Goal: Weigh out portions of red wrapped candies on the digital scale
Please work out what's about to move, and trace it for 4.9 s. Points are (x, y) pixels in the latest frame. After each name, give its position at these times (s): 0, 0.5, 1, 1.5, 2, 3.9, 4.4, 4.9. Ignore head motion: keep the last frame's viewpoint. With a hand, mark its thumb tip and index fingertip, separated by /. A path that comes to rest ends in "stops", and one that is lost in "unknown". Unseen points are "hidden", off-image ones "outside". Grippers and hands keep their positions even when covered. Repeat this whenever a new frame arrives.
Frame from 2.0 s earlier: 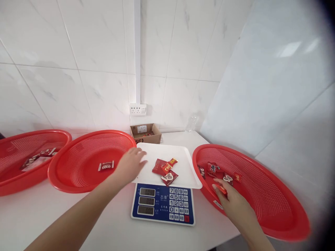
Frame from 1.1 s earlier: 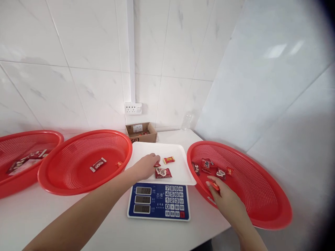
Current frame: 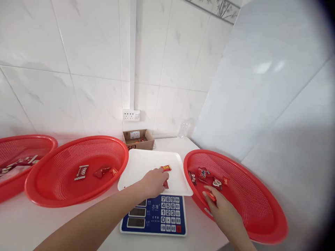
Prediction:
dark red and white candy packet: (165, 184) (167, 172) (149, 166) (85, 158) stops
pair of small red candies: (211, 196) (211, 197) (215, 195) (214, 192) (212, 189) (152, 167) stops
dark red candy packet with white lettering: hidden hidden hidden hidden hidden (206, 171) (206, 171) (183, 168)
bright red candy packet with black lettering: (204, 173) (204, 173) (204, 173) (204, 173) (204, 173) hidden hidden (187, 158)
left hand: (164, 187)/(168, 184) (169, 176)/(168, 169) (151, 170)/(150, 166) unknown

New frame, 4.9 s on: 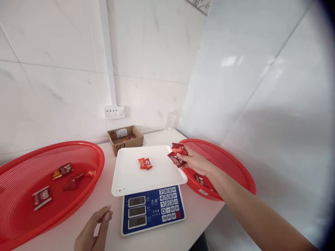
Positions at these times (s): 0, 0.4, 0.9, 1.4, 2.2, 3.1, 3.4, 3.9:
dark red candy packet with white lettering: (176, 160) (143, 181) stops
bright red candy packet with black lettering: (179, 149) (158, 157) (160, 166) (156, 173) (157, 182) stops
right hand: (176, 153)/(174, 148) (157, 161)/(154, 154) (155, 169)/(156, 161) (155, 167)/(153, 161) (156, 172)/(153, 166) (150, 175)/(149, 164) (144, 171)/(144, 163) (143, 167)/(137, 165)

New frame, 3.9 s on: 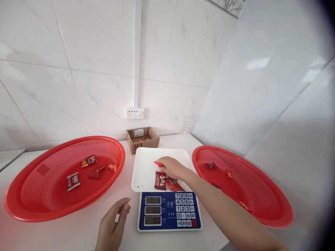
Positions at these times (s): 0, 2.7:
right hand: (160, 167)/(155, 164) (206, 166)/(202, 163)

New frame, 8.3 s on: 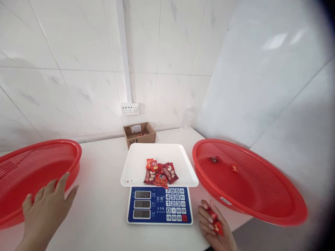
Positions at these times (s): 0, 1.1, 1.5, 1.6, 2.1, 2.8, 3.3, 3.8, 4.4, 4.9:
pair of small red candies: (152, 165) (153, 163) (152, 156) (142, 149) hidden hidden hidden hidden hidden hidden
dark red candy packet with white lettering: (150, 177) (150, 177) (150, 177) (150, 177) (150, 177) (146, 171) (143, 167) (111, 165) (92, 185) (92, 185)
bright red candy packet with black lettering: (161, 181) (161, 181) (161, 181) (161, 181) (161, 181) (162, 183) (142, 153) (108, 150) (103, 178) (103, 178)
small red candy with gold lettering: (160, 168) (160, 168) (160, 168) (160, 168) (160, 168) (160, 168) (160, 168) (160, 168) (160, 168) (141, 162)
orange-red candy with gold lettering: (218, 228) (212, 221) stops
small crimson wrapped candy: (213, 215) (208, 210) stops
right hand: (209, 201)/(208, 210) (205, 198)/(201, 201) (204, 198)/(199, 201) stops

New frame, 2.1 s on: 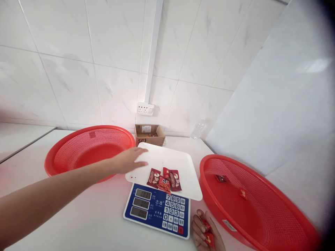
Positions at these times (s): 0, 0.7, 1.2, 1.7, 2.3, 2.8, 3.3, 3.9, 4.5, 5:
dark red candy packet with white lettering: (154, 178) (151, 171) (149, 166) (119, 157) (99, 171) stops
bright red candy packet with black lettering: (164, 184) (164, 187) (150, 153) (120, 142) (110, 167) stops
small red candy with gold lettering: (166, 172) (166, 172) (166, 172) (166, 172) (166, 172) (146, 161) (130, 152) (113, 157) stops
maroon and white candy packet: (175, 180) (175, 180) (175, 180) (175, 180) (175, 180) (172, 176) (123, 145) (109, 151) (112, 158) hidden
orange-red candy with gold lettering: (210, 241) (210, 240) (209, 238) (210, 240) (209, 240) (208, 240) (210, 240) (209, 239) (210, 241) (185, 221)
small crimson wrapped candy: (206, 224) (206, 225) (206, 224) (207, 226) (206, 225) (205, 225) (206, 225) (206, 224) (207, 224) (186, 210)
left hand: (147, 163)/(147, 151) (156, 193)/(162, 185) (151, 151)/(150, 159) (123, 144)/(119, 146) (159, 176)/(167, 170) (168, 177)/(174, 180) (128, 145)/(129, 143) (114, 150)/(111, 159) (117, 158)/(111, 142) (167, 237)/(171, 205)
right hand: (204, 214)/(199, 216) (205, 213)/(199, 215) (204, 213)/(198, 215) (203, 214)/(198, 214) (204, 213)/(199, 214) (204, 214)/(199, 215) (205, 214)/(199, 216) (205, 214)/(199, 215) (208, 216)/(202, 217) (190, 199)/(183, 200)

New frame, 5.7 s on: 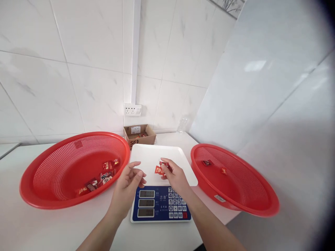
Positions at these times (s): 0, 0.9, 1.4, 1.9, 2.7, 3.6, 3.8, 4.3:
red plastic basket with sticker: (233, 179) (231, 175) (246, 161) (224, 139) (252, 131) (244, 191) stops
orange-red candy with gold lettering: (160, 170) (160, 179) stops
small dark wrapped candy: (206, 162) (206, 162) (215, 145) (187, 154) (166, 173) (166, 173) (166, 173) (166, 176)
small orange-red candy: (224, 171) (224, 171) (237, 148) (185, 145) (165, 160) stops
left hand: (142, 170)/(140, 164) (134, 169)/(131, 163) (132, 169)/(129, 163) (134, 167)/(132, 164) (138, 169)/(137, 164) (138, 173)/(139, 167) (125, 173)/(127, 163) unknown
right hand: (161, 164)/(159, 158) (244, 200)/(240, 201) (271, 188)/(275, 192) (243, 171)/(245, 176) (266, 181)/(270, 192) (204, 209)/(203, 214) (183, 188)/(181, 187) (168, 182)/(162, 173)

